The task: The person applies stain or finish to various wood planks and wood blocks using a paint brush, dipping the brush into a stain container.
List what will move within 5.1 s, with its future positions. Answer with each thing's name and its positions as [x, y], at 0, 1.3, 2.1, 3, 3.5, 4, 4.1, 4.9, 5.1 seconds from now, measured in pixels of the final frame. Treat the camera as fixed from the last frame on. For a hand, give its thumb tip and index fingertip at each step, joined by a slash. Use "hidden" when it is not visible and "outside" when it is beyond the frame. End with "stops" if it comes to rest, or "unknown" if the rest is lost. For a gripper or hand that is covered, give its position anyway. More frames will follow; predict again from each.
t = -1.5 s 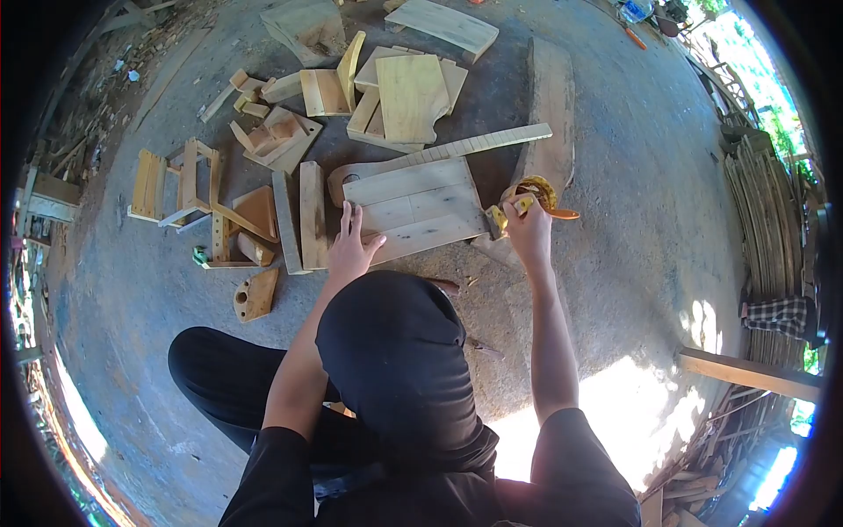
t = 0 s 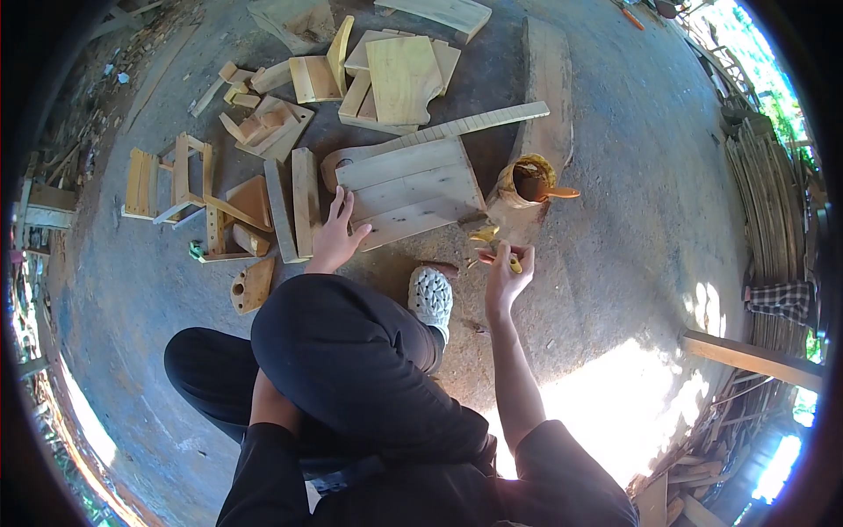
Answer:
yellow-handled paint brush: [498, 248] [401, 267] [520, 231] [387, 258] [477, 234] [486, 225] [462, 231] [444, 245] [503, 228]
left hand: [368, 226]/[350, 192] [344, 222]/[350, 192] [346, 222]/[351, 192] [337, 227]/[350, 191] stops
right hand: [504, 242]/[505, 249] [405, 262]/[411, 261] [532, 231]/[534, 237] [395, 254]/[402, 256] [491, 229]/[495, 232] [488, 220]/[494, 224] [465, 229]/[471, 231] [451, 240]/[456, 243] [508, 228]/[512, 231]

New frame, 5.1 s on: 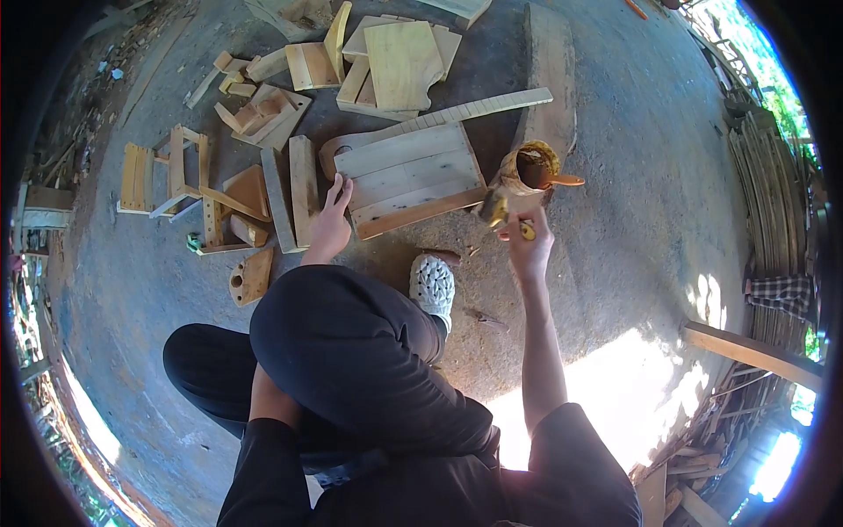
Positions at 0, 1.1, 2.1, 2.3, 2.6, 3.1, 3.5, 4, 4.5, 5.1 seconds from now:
yellow-handled paint brush: [507, 216] [427, 222] [390, 234] [369, 228] [391, 221] [517, 189] [439, 209] [369, 226] [485, 197] [396, 212]
right hand: [512, 215]/[516, 219] [438, 212]/[442, 217] [386, 226]/[394, 223] [366, 226]/[376, 223] [397, 213]/[406, 212] [520, 184]/[528, 186] [436, 206]/[438, 202] [370, 219]/[376, 216] [495, 189]/[497, 190] [389, 221]/[391, 215]

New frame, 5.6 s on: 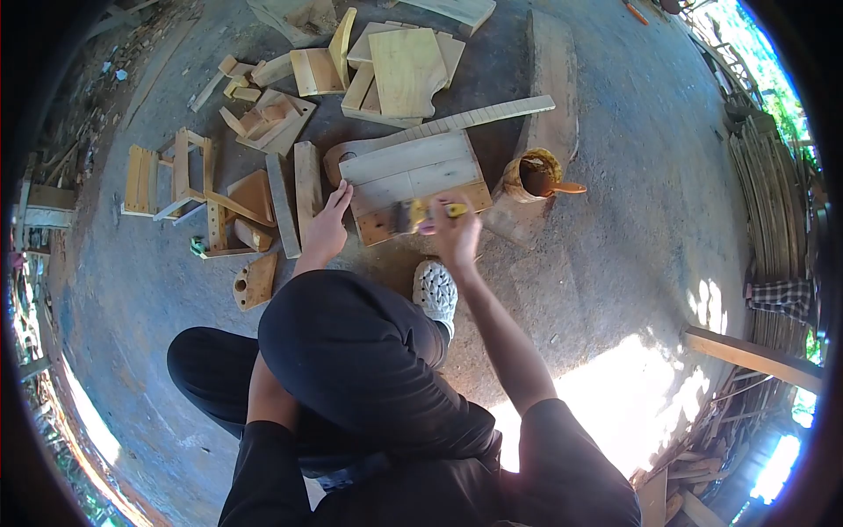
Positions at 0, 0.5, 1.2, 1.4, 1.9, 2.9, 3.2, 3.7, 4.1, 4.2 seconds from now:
yellow-handled paint brush: [425, 213] [503, 188] [371, 210] [404, 207] [506, 178] [405, 194] [483, 177] [412, 167] [349, 183] [381, 180]
left hand: [336, 222]/[351, 186] [338, 221]/[351, 185] [335, 219]/[352, 184] [334, 222]/[351, 186] [339, 221]/[350, 186] [356, 218]/[345, 210] [358, 221]/[357, 232] [359, 222]/[360, 242] stops
right hand: [435, 200]/[434, 199] [501, 178]/[505, 176] [375, 200]/[375, 199] [414, 191]/[412, 193] [507, 167]/[512, 169] [411, 178]/[411, 181] [493, 161]/[494, 166] [406, 168]/[413, 163] [344, 179]/[351, 174] [381, 164]/[386, 168]

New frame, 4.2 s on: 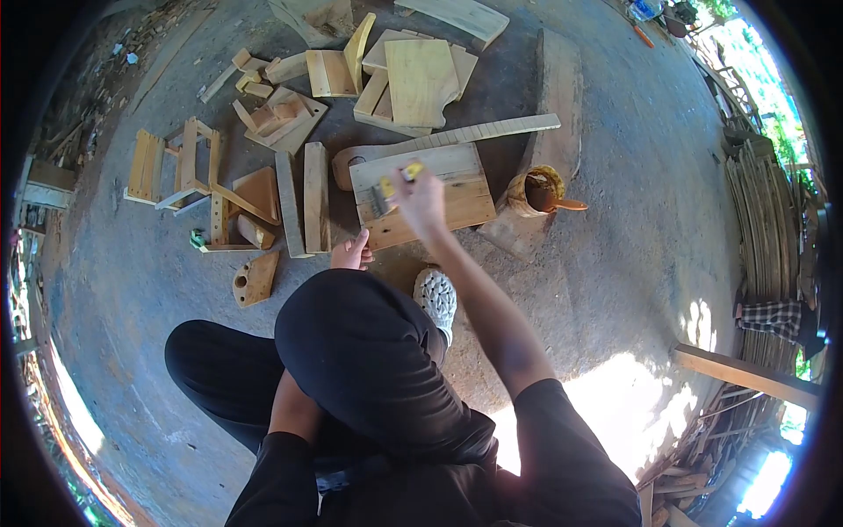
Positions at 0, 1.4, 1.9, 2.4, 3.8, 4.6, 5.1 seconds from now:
yellow-handled paint brush: [394, 186] [401, 180] [488, 150] [360, 168] [390, 154] [358, 174] [430, 152]
right hand: [395, 171]/[399, 174] [404, 166]/[409, 165] [482, 143]/[489, 143] [355, 159]/[361, 162] [392, 140]/[394, 146] [356, 171]/[360, 168] [439, 136]/[442, 139]

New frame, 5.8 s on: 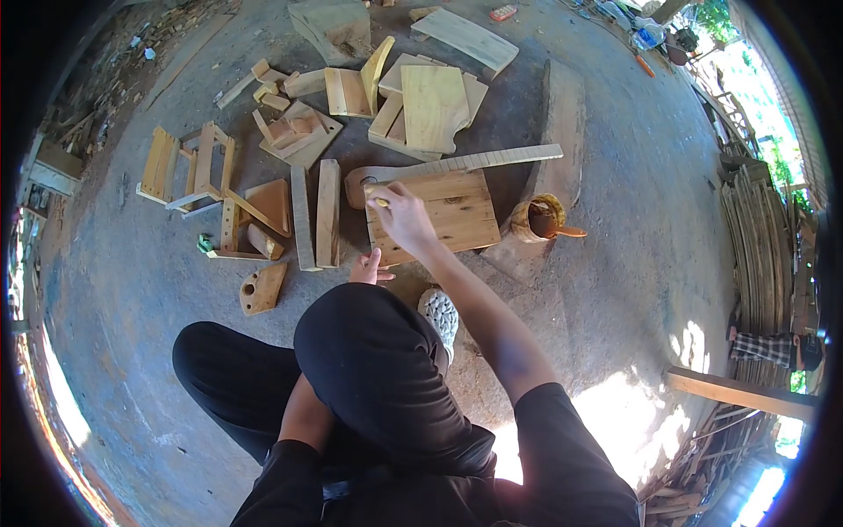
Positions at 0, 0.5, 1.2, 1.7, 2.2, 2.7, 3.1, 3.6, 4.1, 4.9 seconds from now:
yellow-handled paint brush: [377, 202] [450, 173] [359, 189] [468, 165] [388, 195] [414, 168] [424, 174] [521, 185] [518, 283] [552, 349]
small wooden stool with plank top: [432, 216] [430, 217] [432, 217] [430, 215] [431, 216] [429, 218] [431, 218] [431, 214] [433, 209] [447, 179]
left hand: [378, 246]/[376, 257] [376, 245]/[377, 255] [377, 247]/[374, 257] [376, 245]/[376, 254] [377, 246]/[375, 256] [377, 246]/[374, 255] [376, 246]/[374, 254] [373, 243]/[377, 250] [370, 234]/[386, 244] [410, 170]/[425, 168]
right hand: [376, 204]/[373, 197] [461, 160]/[461, 162] [359, 194]/[358, 188] [471, 157]/[473, 156] [395, 195]/[389, 188] [417, 160]/[416, 163] [432, 165]/[432, 166] [528, 183]/[530, 182] [520, 281]/[519, 274] [551, 344]/[552, 341]

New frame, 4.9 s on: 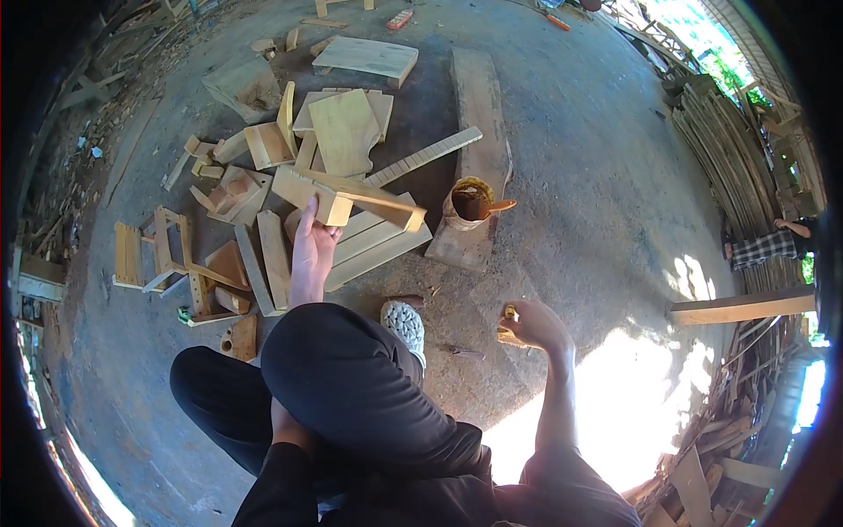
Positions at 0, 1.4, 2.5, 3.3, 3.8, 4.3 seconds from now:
yellow-handled paint brush: [508, 327] [333, 140] [371, 143] [449, 269] [725, 339] [569, 320]
small wooden stool with plank top: [345, 198] [339, 216] [342, 216] [349, 214] [333, 211] [335, 216]
left hand: [308, 201]/[325, 194] [341, 225]/[331, 218] [342, 229]/[339, 222] [341, 220]/[342, 216] [314, 198]/[311, 204] [315, 203]/[299, 198]
right hand: [505, 322]/[507, 319] [323, 128]/[340, 129] [373, 124]/[381, 133] [450, 244]/[461, 248] [737, 327]/[748, 323] [563, 319]/[560, 309]

